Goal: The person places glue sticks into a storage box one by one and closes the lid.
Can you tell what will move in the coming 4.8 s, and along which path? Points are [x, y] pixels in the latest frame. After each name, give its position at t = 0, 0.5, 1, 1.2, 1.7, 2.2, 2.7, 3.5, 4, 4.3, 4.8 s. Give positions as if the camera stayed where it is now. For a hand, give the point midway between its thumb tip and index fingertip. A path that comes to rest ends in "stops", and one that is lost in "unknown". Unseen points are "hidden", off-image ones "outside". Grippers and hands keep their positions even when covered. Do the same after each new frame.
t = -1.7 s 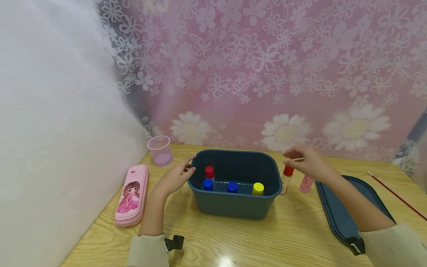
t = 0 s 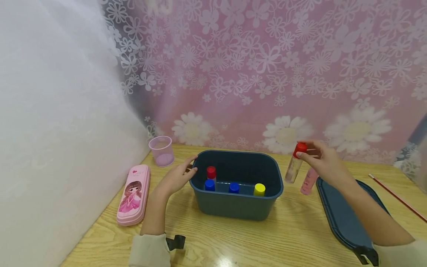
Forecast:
red-capped clear glue stick: [296, 162] [293, 150] [268, 147] [258, 148] [242, 156] [235, 165] [233, 170] [232, 176] stops
right hand: [301, 148] [299, 135] [274, 131] [264, 133] [246, 141] [238, 152] [235, 161] [234, 172] [235, 173] [235, 173] [237, 169]

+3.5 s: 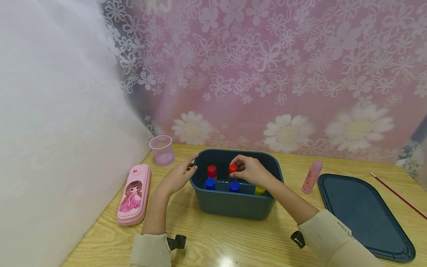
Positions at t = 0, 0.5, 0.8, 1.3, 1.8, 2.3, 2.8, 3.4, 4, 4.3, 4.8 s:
pink glue stick: [312, 177] [312, 177] [312, 177] [312, 177] [312, 177] [312, 177] [312, 177] [314, 177] [310, 164] [306, 156] [294, 145]
right hand: [235, 171] [235, 173] [235, 172] [237, 168] [267, 152] [306, 148] [322, 159] [319, 164] [317, 150] [313, 141] [300, 131]

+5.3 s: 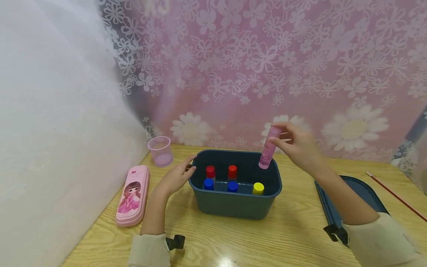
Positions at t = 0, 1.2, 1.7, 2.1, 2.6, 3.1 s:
pink glue stick: [270, 148] [257, 169] [256, 174] stops
right hand: [274, 133] [259, 162] [258, 170] [258, 173] [257, 173] [261, 168]

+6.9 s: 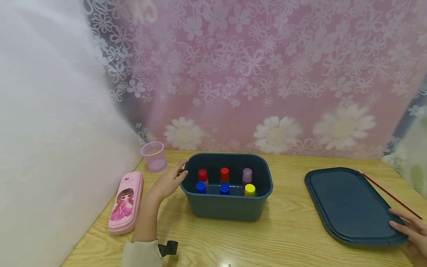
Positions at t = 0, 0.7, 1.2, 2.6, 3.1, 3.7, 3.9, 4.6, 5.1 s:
dark blue storage box lid: [354, 205] [353, 205] [347, 194] [320, 148] [293, 143] [261, 144] [254, 145] [244, 144] [240, 149]
left hand: [194, 165] [194, 165] [194, 165] [194, 165] [193, 155] [210, 142] [213, 141] [212, 147] [205, 154]
right hand: [396, 214] [400, 209] [393, 196] [359, 144] [325, 146] [295, 151] [292, 152] [278, 153] [277, 153]

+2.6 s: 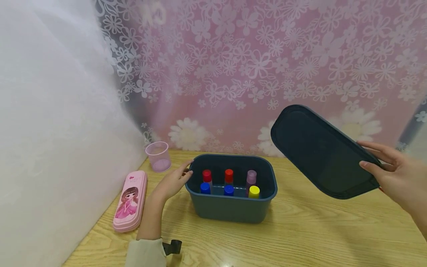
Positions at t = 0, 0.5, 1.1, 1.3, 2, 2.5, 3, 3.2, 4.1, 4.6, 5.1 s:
dark blue storage box lid: [326, 152] [298, 146] [267, 147] [260, 147] [249, 146] [245, 151] [240, 158] [237, 161] [232, 174] [232, 174] hidden
left hand: [199, 166] [198, 156] [216, 143] [219, 143] [217, 148] [211, 155] [203, 165] [199, 165] [199, 179] unknown
right hand: [365, 149] [331, 150] [301, 154] [298, 155] [284, 156] [282, 155] [275, 169] [272, 172] [265, 181] [266, 183] unknown

